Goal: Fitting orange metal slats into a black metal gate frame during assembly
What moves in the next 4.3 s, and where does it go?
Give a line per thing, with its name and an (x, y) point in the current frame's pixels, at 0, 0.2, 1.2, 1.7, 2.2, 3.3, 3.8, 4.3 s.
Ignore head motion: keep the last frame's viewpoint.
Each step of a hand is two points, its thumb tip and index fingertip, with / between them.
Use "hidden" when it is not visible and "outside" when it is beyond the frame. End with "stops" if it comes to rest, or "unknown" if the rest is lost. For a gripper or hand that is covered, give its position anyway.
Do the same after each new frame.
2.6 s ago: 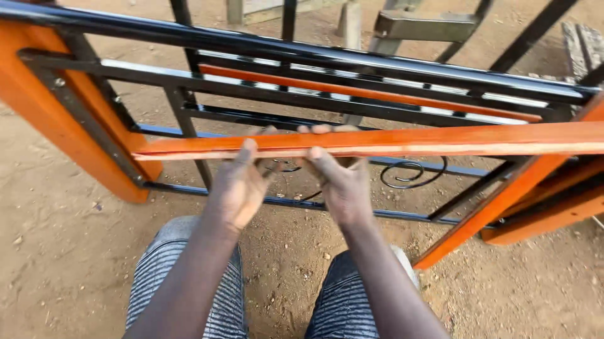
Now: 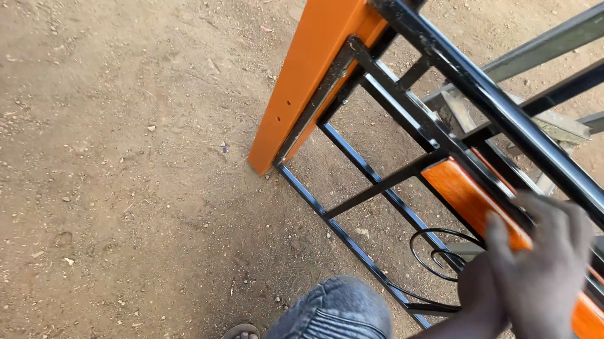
long orange slat: (519, 237) (528, 242) (449, 178) (461, 169) (463, 173) (596, 295) (557, 304) (573, 329)
right hand: (498, 214)/(520, 200) (430, 167)/(478, 139) (448, 155)/(477, 143) (439, 156)/(483, 147) (445, 163)/(482, 146) (439, 157)/(471, 158) (475, 226)/(523, 195) outside

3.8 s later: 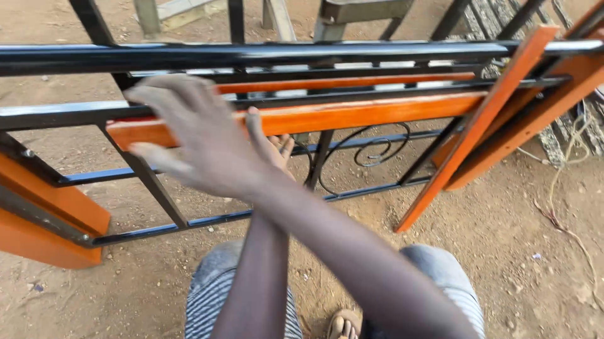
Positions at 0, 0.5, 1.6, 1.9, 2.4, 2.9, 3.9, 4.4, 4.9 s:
long orange slat: (302, 118) (327, 120) (322, 121) (320, 121) (322, 121) (300, 129) (215, 217) hidden hidden
long orange slat: (477, 127) (491, 127) (480, 123) (479, 123) (481, 131) (484, 131) (260, 147) hidden hidden
left hand: (253, 118)/(262, 140) (253, 117)/(243, 132) (261, 119)/(251, 133) (262, 117)/(251, 132) (260, 120)/(253, 132) (240, 129)/(233, 135) (240, 232)/(213, 211) unknown
right hand: (144, 150)/(140, 96) (448, 139)/(486, 132) (450, 152)/(471, 147) (450, 152)/(472, 146) (454, 152)/(477, 148) (447, 166)/(471, 165) (354, 224)/(368, 198) unknown

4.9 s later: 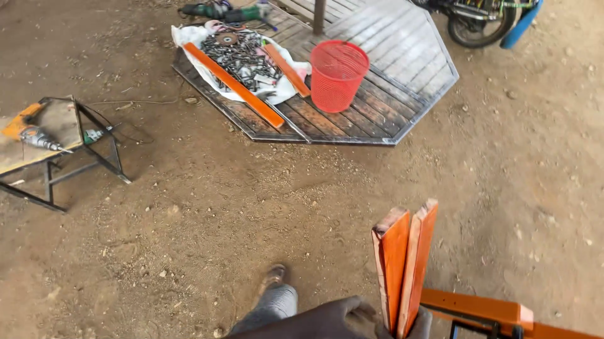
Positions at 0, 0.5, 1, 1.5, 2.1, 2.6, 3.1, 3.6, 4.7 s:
long orange slat: (392, 273) (355, 98) (204, 37) (234, 63) (230, 64) (222, 77) (227, 84) (223, 71) (133, 24)
long orange slat: (417, 268) (385, 116) (245, 60) (258, 84) (249, 81) (243, 86) (242, 87) (244, 88) (148, 28)
long orange slat: (233, 85) (233, 85) (233, 85) (233, 85) (233, 85) (233, 85) (233, 85) (222, 91) (148, 43)
short orange slat: (286, 69) (286, 69) (286, 69) (286, 69) (286, 69) (286, 69) (284, 69) (245, 78) (166, 32)
left hand: (367, 338)/(374, 314) (295, 195)/(290, 173) (257, 92)/(259, 91) (269, 84)/(263, 97) (251, 93)/(246, 98) (242, 95)/(240, 108) (239, 102)/(235, 114) (241, 80)/(242, 100) (150, 17)/(161, 29)
right hand: (372, 318)/(398, 305) (279, 132)/(290, 122) (251, 124)/(273, 100) (270, 103)/(281, 100) (256, 98)/(268, 95) (244, 84)/(260, 87) (289, 90)/(301, 82) (262, 98)/(268, 96) (181, 66)/(193, 51)

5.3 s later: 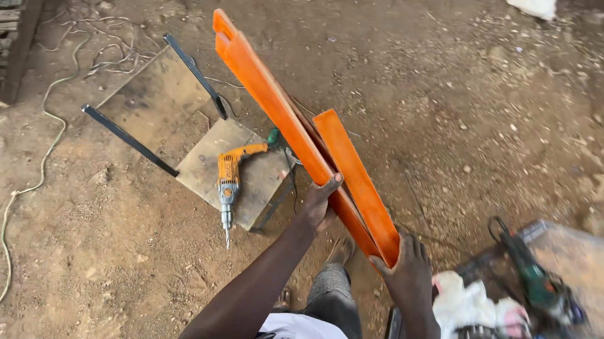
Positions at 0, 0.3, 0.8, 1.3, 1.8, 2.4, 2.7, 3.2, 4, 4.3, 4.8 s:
long orange slat: (294, 143) (318, 63) outside outside outside outside outside outside outside outside outside
long orange slat: (304, 143) (322, 71) outside outside outside outside outside outside outside outside outside
long orange slat: (288, 130) (306, 63) outside outside outside outside outside outside outside outside outside
short orange slat: (359, 186) (374, 96) outside outside outside outside outside outside outside outside outside
left hand: (340, 177)/(342, 162) (365, 80)/(358, 79) outside outside outside outside outside outside outside outside outside
right hand: (373, 258)/(398, 235) (390, 156)/(407, 131) (383, 9)/outside outside outside outside outside outside outside outside outside

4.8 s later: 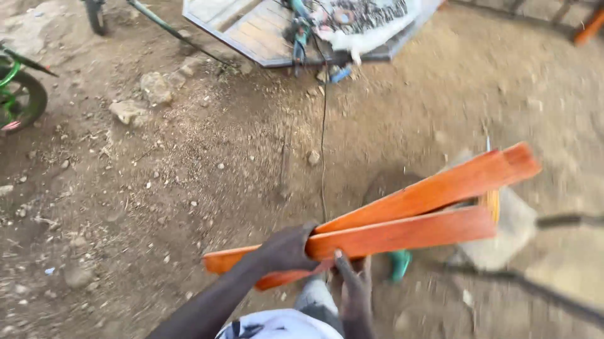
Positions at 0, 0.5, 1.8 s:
long orange slat: (387, 209) (371, 74) (384, 3)
long orange slat: (401, 203) (379, 68) outside
long orange slat: (377, 213) (364, 80) (381, 5)
short orange slat: (401, 235) (396, 77) outside
left hand: (323, 274)/(321, 236) (354, 122)/(344, 110) (392, 1)/(377, 2)
right hand: (337, 263)/(351, 245) (372, 104)/(369, 98) outside/(387, 2)

